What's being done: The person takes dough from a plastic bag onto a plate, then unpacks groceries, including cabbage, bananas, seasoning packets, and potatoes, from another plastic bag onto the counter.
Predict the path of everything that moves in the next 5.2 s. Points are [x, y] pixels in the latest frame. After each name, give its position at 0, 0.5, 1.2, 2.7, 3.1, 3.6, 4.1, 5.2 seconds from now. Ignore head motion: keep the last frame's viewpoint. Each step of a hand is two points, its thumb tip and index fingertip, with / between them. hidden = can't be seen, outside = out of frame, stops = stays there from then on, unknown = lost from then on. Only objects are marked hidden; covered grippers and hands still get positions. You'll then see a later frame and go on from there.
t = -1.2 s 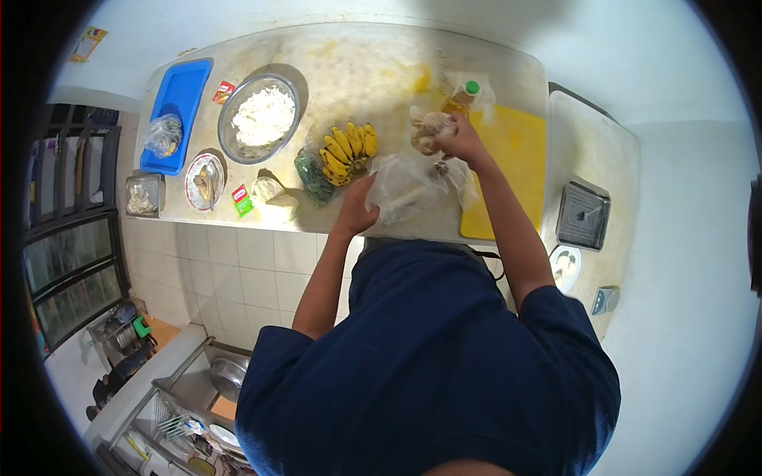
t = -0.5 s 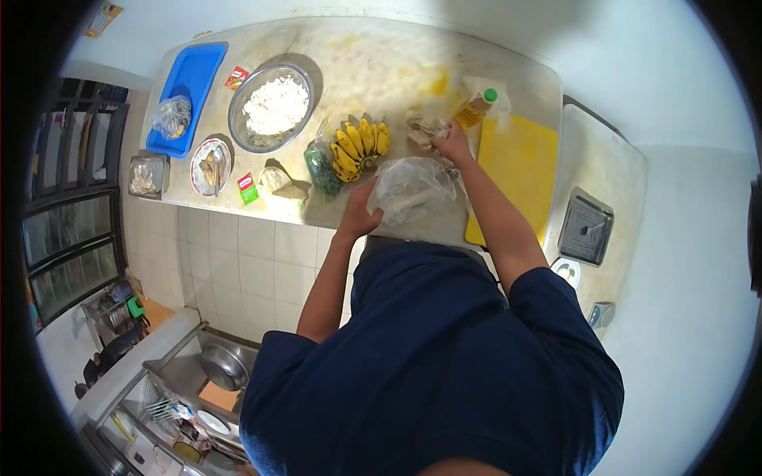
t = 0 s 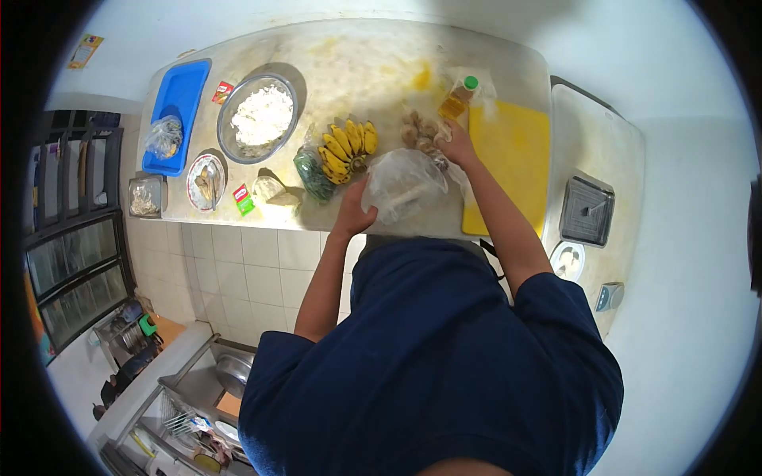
large translucent plastic grocery bag: [404, 184] [404, 182] [401, 194] [392, 209] [390, 207] [372, 187] [394, 178] [391, 175]
long white wrapped roll: [407, 195] hidden hidden [352, 136] [331, 109] stops
left hand: [373, 208]/[369, 176] [374, 214]/[372, 178] [375, 223]/[370, 185] [359, 222]/[357, 202] [355, 215]/[353, 195] [350, 188]/[352, 176] [371, 170]/[369, 159] [383, 178]/[385, 170]
right hand: [439, 137]/[445, 119] [396, 201]/[391, 195] [400, 203]/[395, 196] [352, 116]/[352, 119] [340, 120]/[364, 106] [391, 198]/[396, 154] [415, 172]/[402, 170] [384, 186]/[391, 155]

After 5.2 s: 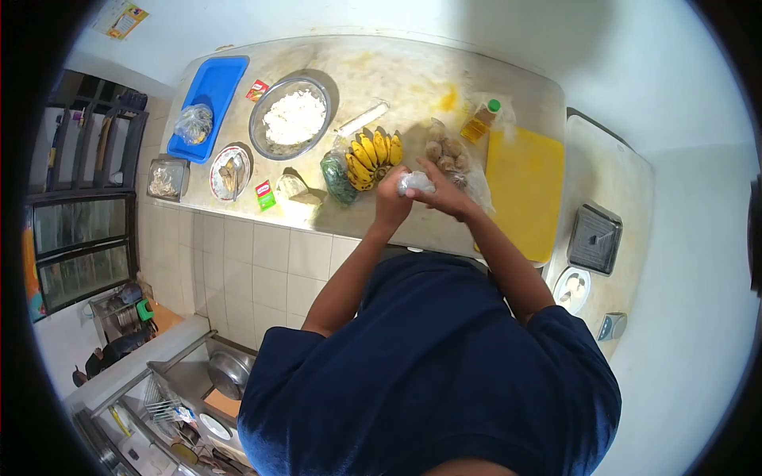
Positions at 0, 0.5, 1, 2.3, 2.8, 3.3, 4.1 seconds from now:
large translucent plastic grocery bag: [416, 183] [434, 189] [429, 186] [429, 168] [415, 165] [408, 181] [418, 104]
left hand: [407, 185]/[410, 178] [419, 180]/[427, 180] [434, 187]/[424, 161] [438, 168]/[431, 144] [414, 147]/[391, 122] [409, 183]/[398, 160] [391, 195]/[379, 175]
right hand: [409, 191]/[416, 165] [424, 180]/[413, 177] [422, 184]/[416, 178] [432, 153]/[402, 154] [423, 144]/[408, 148] [416, 152]/[421, 174] [431, 105]/[445, 109]

